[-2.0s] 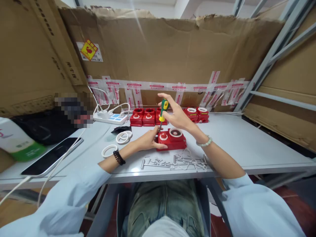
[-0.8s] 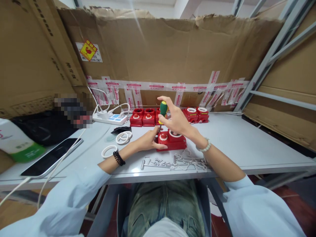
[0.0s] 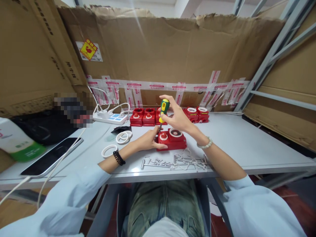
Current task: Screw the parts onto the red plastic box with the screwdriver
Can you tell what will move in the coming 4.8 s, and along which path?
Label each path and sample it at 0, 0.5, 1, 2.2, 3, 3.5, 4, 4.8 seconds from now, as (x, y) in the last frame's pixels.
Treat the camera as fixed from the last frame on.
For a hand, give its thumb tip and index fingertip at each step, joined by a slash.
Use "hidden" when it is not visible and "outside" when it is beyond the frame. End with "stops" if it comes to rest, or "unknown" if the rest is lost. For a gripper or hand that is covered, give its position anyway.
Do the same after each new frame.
green and yellow screwdriver: (163, 113) (163, 114) (165, 116) (162, 128) (174, 120) (166, 122) (164, 120) (163, 120)
right hand: (161, 114)/(158, 98) (161, 114)/(159, 102) (157, 112)/(166, 108) (157, 122)/(162, 119) (169, 114)/(174, 111) (158, 116)/(164, 110) (161, 116)/(158, 104) (160, 119)/(156, 103)

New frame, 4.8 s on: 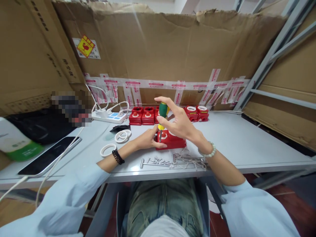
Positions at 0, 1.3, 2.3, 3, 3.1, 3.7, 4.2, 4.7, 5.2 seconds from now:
green and yellow screwdriver: (162, 118) (164, 118) (163, 120) (163, 120) (162, 120) (165, 120) (203, 127) (202, 150) (201, 114)
left hand: (166, 146)/(163, 133) (166, 145)/(164, 132) (166, 145)/(164, 133) (166, 145)/(164, 134) (166, 145)/(164, 134) (166, 145)/(164, 132) (165, 145)/(163, 131) (164, 144)/(163, 131) (177, 135)/(179, 127)
right hand: (159, 117)/(155, 101) (161, 121)/(156, 102) (158, 119)/(159, 104) (162, 124)/(157, 108) (159, 123)/(158, 107) (158, 117)/(164, 108) (194, 129)/(194, 129) (199, 154)/(198, 156) (188, 117)/(189, 118)

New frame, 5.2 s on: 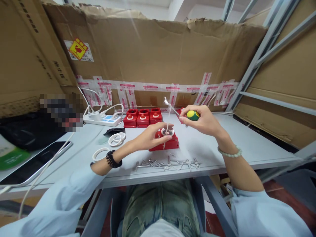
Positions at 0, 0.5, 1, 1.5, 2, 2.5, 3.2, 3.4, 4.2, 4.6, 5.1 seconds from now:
green and yellow screwdriver: (193, 116) (192, 117) (187, 131) (172, 123) (171, 126) (182, 117) (184, 118) (183, 119) (179, 121) stops
red plastic box with white ring: (165, 141) (165, 141) (165, 141) (165, 141) (165, 141) (164, 140) (153, 122) (152, 122) stops
metal crank handle: (174, 110) (179, 119) (180, 138) (179, 138) (179, 137) (179, 137) (180, 138) (180, 138) (178, 137) stops
left hand: (171, 137)/(173, 129) (154, 120)/(154, 118) (160, 127)/(163, 125) (161, 125)/(158, 124) (161, 124)/(160, 125) (168, 141)/(165, 121) (153, 132)/(148, 114) (153, 131)/(146, 113) stops
right hand: (180, 119)/(182, 120) (189, 124)/(190, 125) (187, 138)/(186, 138) (160, 126)/(158, 124) (161, 125)/(159, 126) (170, 119)/(169, 119) (171, 118)/(172, 118) (171, 120)/(170, 120) (169, 120)/(168, 120) (169, 119)/(169, 119) (169, 122)/(168, 121)

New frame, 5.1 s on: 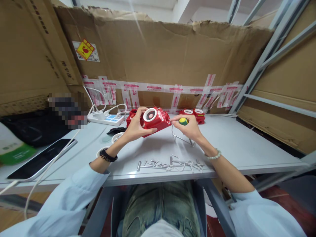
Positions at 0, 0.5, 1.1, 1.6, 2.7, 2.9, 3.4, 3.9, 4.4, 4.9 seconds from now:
green and yellow screwdriver: (184, 122) (201, 121) (201, 119) (199, 120) (188, 118) (189, 117) (193, 115) (193, 115) (193, 116) (190, 118)
red plastic box with white ring: (155, 120) (156, 123) (161, 129) (161, 129) (154, 125) (154, 125) (156, 125) stops
left hand: (157, 129)/(150, 112) (158, 131)/(152, 114) (162, 137)/(157, 119) (162, 137)/(157, 120) (156, 131)/(150, 118) (157, 131)/(151, 118) (157, 131)/(152, 117) (158, 132)/(153, 118) stops
right hand: (172, 122)/(171, 122) (212, 97)/(210, 111) (224, 96)/(215, 111) (219, 98)/(213, 111) (194, 109)/(193, 114) (195, 108)/(196, 113) (200, 104)/(201, 110) (201, 105)/(200, 110) (198, 107)/(200, 111) unknown

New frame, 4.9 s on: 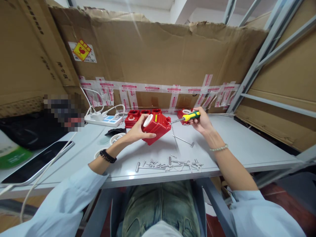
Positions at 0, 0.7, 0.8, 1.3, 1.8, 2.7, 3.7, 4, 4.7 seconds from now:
green and yellow screwdriver: (188, 118) (185, 121) (183, 123) (191, 120) (196, 137) (185, 132) (179, 127) (179, 129) (184, 133)
red plastic box with white ring: (156, 127) (154, 131) (153, 133) (152, 136) (153, 134) (157, 134) (166, 136) stops
left hand: (156, 135)/(151, 119) (155, 138)/(151, 124) (155, 139)/(151, 125) (154, 143)/(152, 129) (154, 141)/(153, 126) (159, 140)/(157, 126) (170, 143)/(169, 127) stops

